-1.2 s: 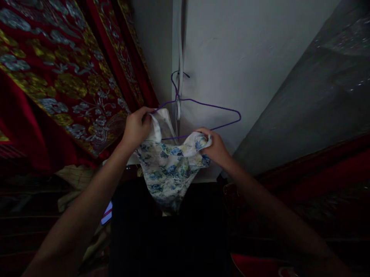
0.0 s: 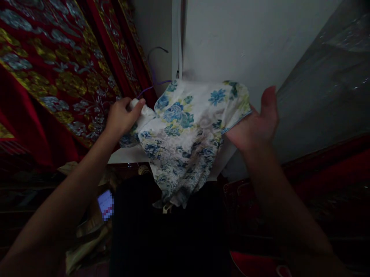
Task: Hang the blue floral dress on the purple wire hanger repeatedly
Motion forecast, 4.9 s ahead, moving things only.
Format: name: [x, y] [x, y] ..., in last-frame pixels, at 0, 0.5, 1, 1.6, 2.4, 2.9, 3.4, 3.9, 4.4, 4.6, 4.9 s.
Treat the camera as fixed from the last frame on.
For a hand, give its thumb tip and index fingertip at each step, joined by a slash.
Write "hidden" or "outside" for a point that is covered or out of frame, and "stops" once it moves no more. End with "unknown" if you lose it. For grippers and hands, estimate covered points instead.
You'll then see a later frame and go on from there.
blue floral dress: [185, 142] [150, 213] [171, 160] [162, 160] [163, 154] [165, 151] [177, 153] [178, 161] [174, 163] [168, 155] [169, 156]
purple wire hanger: [159, 86] [150, 154] [191, 109] [179, 113] [185, 102] stops
left hand: [141, 101]/[136, 111] [185, 129]/[186, 136] [147, 141]/[157, 144] [145, 170]/[148, 166] [152, 183]/[152, 177] [177, 180]/[177, 174] [185, 177]/[186, 174] [183, 125]/[181, 127] [178, 125]/[178, 128] [120, 110]/[131, 112] [121, 146]/[125, 150]

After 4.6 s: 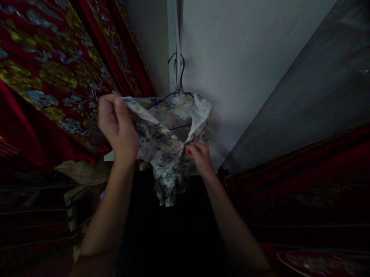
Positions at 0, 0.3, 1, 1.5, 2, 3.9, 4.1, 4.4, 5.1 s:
blue floral dress: [169, 150] [170, 152] [185, 200] [175, 168] [179, 161] [193, 135] [194, 154] [143, 192] [180, 151]
purple wire hanger: [179, 100] [179, 100] [179, 100] [179, 100] [179, 100] [207, 69] [177, 86] [145, 148] [174, 84]
left hand: [114, 104]/[127, 106] [119, 143]/[123, 148] [189, 175]/[194, 175] [159, 179]/[155, 183] [149, 158]/[147, 161] [156, 93]/[157, 82] [153, 96]/[168, 102] [148, 151]/[153, 157] [164, 148]/[168, 132]
right hand: [187, 146]/[188, 154] [181, 168]/[180, 178] [203, 159]/[176, 164] [180, 135]/[176, 118] [203, 129]/[205, 136] [263, 106]/[258, 111] [246, 160]/[232, 149] [190, 177]/[180, 150] [234, 86]/[229, 97]

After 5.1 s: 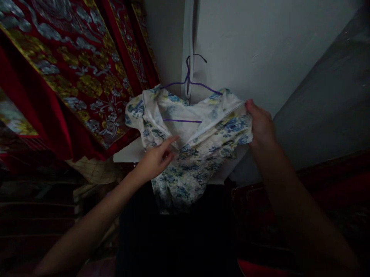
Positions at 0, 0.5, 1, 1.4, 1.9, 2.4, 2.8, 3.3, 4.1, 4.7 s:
blue floral dress: [188, 158] [191, 163] [192, 156] [191, 154] [187, 158] [201, 161] [187, 160] [188, 162] [167, 191] [205, 197]
purple wire hanger: [188, 96] [199, 118] stops
left hand: [173, 154]/[177, 138] [179, 175]/[180, 178] [195, 173]/[181, 165] [197, 102]/[179, 93] [193, 127]/[181, 118] [192, 145]/[180, 126] [160, 118]/[161, 116] [158, 115]/[160, 115] unknown
right hand: [244, 99]/[238, 109] [244, 155]/[251, 153] [188, 180]/[188, 184] [190, 178]/[194, 184] [192, 122]/[192, 130] [322, 116]/[300, 130] [246, 156]/[245, 158] [236, 136]/[225, 143] [179, 160]/[163, 177] [203, 188]/[198, 184]

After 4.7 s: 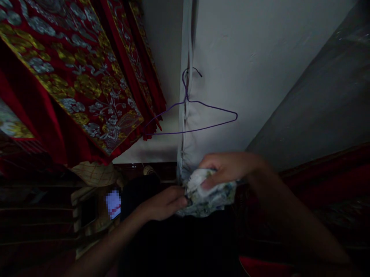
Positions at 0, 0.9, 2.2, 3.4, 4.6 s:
blue floral dress: [208, 196] [190, 168] [186, 157] [177, 162] [171, 156]
purple wire hanger: [188, 114] [188, 114] [188, 114] [204, 116] [191, 113]
left hand: [187, 195]/[191, 203] [156, 142]/[160, 144] [157, 113]/[153, 123] [143, 146]/[157, 149] [162, 185]/[146, 178]
right hand: [207, 187]/[202, 183] [224, 145]/[222, 146] [250, 111]/[225, 117] [219, 144]/[234, 118] [190, 175]/[189, 187]

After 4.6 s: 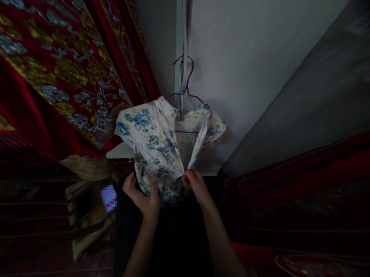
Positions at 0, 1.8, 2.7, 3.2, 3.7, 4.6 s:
blue floral dress: [165, 150] [172, 157] [178, 192] [184, 165] [190, 162] [181, 160]
purple wire hanger: [185, 106] [185, 106] [185, 106] [185, 106] [185, 106] [198, 108]
left hand: [156, 179]/[140, 172] [139, 153]/[140, 155] [172, 178]/[173, 191] [178, 166]/[174, 143] [170, 172]/[170, 177] [154, 123]/[167, 111]
right hand: [184, 169]/[183, 180] [178, 167]/[179, 177] [185, 169]/[184, 166] [182, 132]/[181, 141] [202, 109]/[198, 122] [205, 133]/[214, 138]

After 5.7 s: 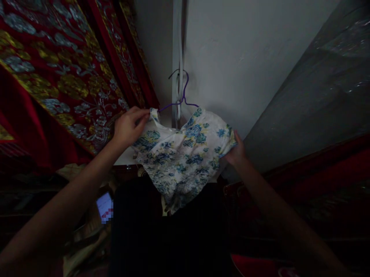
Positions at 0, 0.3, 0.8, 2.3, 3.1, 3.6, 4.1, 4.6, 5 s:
blue floral dress: [182, 155] [188, 150] [202, 150] [180, 158] [180, 154] [182, 151] [180, 158] [194, 158] [183, 162]
purple wire hanger: [182, 108] [183, 103] [202, 86] [179, 115] stops
left hand: [148, 116]/[151, 112] [165, 112]/[167, 101] [164, 98]/[176, 103] [184, 182]/[184, 182] [186, 183]/[178, 179] [179, 112]/[163, 110] [184, 126]/[171, 123] [184, 153]/[175, 144] [158, 120]/[159, 123]

